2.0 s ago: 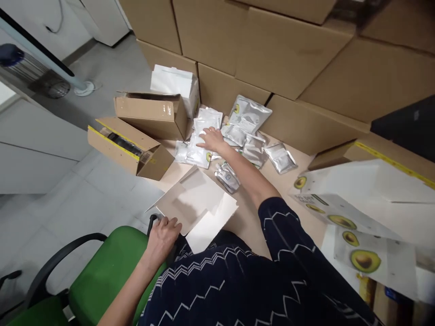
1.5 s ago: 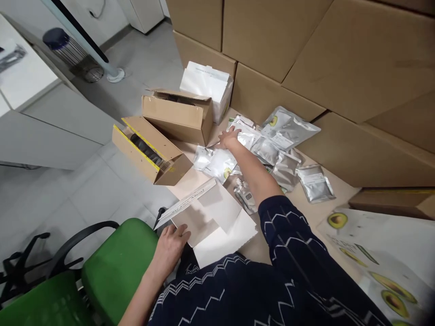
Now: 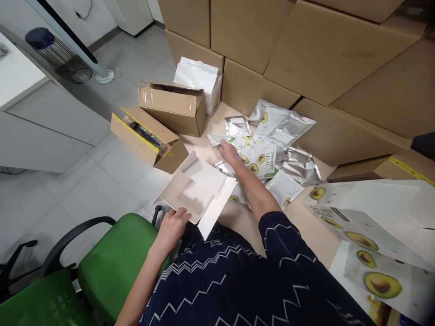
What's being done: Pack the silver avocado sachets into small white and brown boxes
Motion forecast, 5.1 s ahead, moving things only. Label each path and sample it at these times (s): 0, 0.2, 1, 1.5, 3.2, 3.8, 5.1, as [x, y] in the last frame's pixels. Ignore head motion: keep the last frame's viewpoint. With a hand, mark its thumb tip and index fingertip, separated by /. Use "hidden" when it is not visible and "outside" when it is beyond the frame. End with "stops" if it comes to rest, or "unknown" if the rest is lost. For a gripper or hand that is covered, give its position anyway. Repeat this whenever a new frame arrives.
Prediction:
small white box with open flaps: [196, 192] [197, 189] [203, 186] [206, 190] [207, 188] [215, 198] [216, 189]
silver avocado sachet: [220, 142] [218, 149] [201, 198] [198, 215] hidden hidden hidden
silver avocado sachet: hidden [245, 192] [245, 192] [245, 192] [251, 195] [232, 188] [221, 215]
left hand: [183, 219]/[189, 218] [187, 218]/[191, 217] [200, 216]/[202, 212] [199, 217]/[197, 203] [202, 217]/[203, 215] [215, 223]/[218, 221] [208, 218]/[216, 208]

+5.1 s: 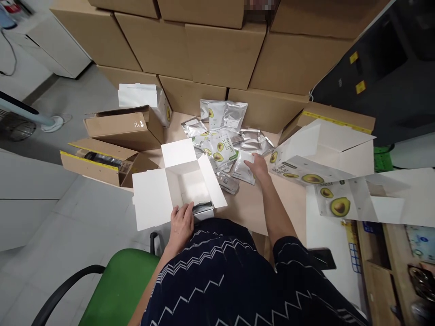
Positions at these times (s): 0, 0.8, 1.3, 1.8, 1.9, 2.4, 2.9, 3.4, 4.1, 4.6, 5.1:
small white box with open flaps: [188, 186] [190, 189] [190, 189] [187, 188] [187, 189] [188, 189] [187, 188] [189, 196] [187, 189] stops
silver avocado sachet: [245, 168] [240, 142] [189, 201] [200, 204] [200, 204] [200, 202] [200, 202] [200, 202] hidden hidden hidden
silver avocado sachet: [222, 148] [222, 148] [222, 148] [222, 148] [222, 148] [218, 148] [241, 136] [182, 178] [191, 200] [199, 200] [199, 199]
right hand: [245, 160]/[250, 155] [250, 151]/[251, 156] [195, 197]/[195, 201] [191, 194]/[187, 195] [203, 162]/[199, 163] [221, 154]/[234, 142] [241, 148]/[240, 139] [188, 178]/[188, 178] [197, 196]/[197, 198] [224, 153]/[226, 152] [227, 155]/[230, 156]

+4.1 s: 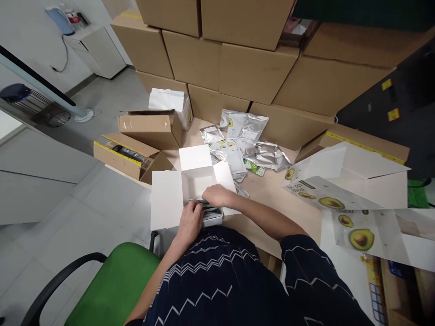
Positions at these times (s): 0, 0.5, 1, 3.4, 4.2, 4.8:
silver avocado sachet: [203, 203] [212, 203] [211, 203] hidden hidden hidden
silver avocado sachet: [235, 162] [236, 160] [234, 160] [208, 200] stops
silver avocado sachet: hidden hidden hidden [231, 170] [238, 176] [261, 144]
right hand: [209, 200]/[208, 202] [241, 161]/[243, 160] [242, 164]/[245, 165] [237, 172]/[240, 174] [240, 175]/[249, 169] [273, 151]/[273, 146]

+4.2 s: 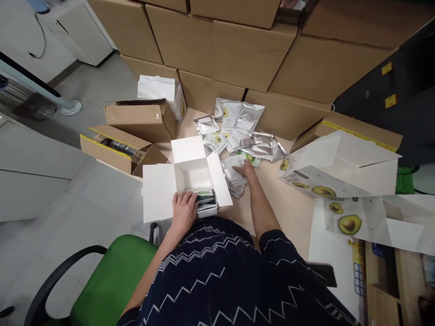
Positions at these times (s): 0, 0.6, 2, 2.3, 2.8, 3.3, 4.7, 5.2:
silver avocado sachet: [233, 168] [254, 134] [196, 191] [200, 188] [199, 188] [199, 188] hidden hidden
silver avocado sachet: [215, 142] [215, 142] [215, 142] [215, 142] [217, 141] hidden [197, 184] [198, 184]
right hand: [234, 167]/[244, 160] [266, 142]/[266, 137] [201, 189]/[200, 191] [224, 150]/[220, 153] [223, 149]/[219, 144] unknown

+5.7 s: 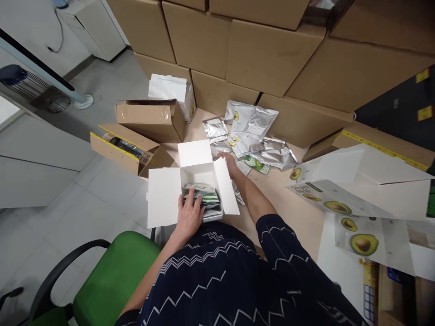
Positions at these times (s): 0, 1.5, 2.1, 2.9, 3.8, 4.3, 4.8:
silver avocado sachet: hidden [194, 184] [202, 187] [203, 186] hidden hidden hidden
silver avocado sachet: hidden [220, 158] [220, 158] [221, 158] [191, 180] [195, 181] [196, 181]

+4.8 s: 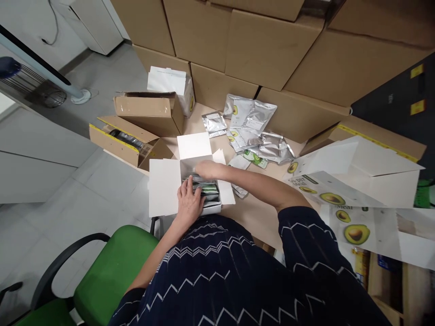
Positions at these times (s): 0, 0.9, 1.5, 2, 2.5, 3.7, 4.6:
silver avocado sachet: [214, 122] [212, 121] [213, 122] [218, 135] [197, 157] hidden [198, 170]
silver avocado sachet: [217, 131] [217, 131] [217, 131] [217, 131] [217, 131] [217, 131] [217, 142]

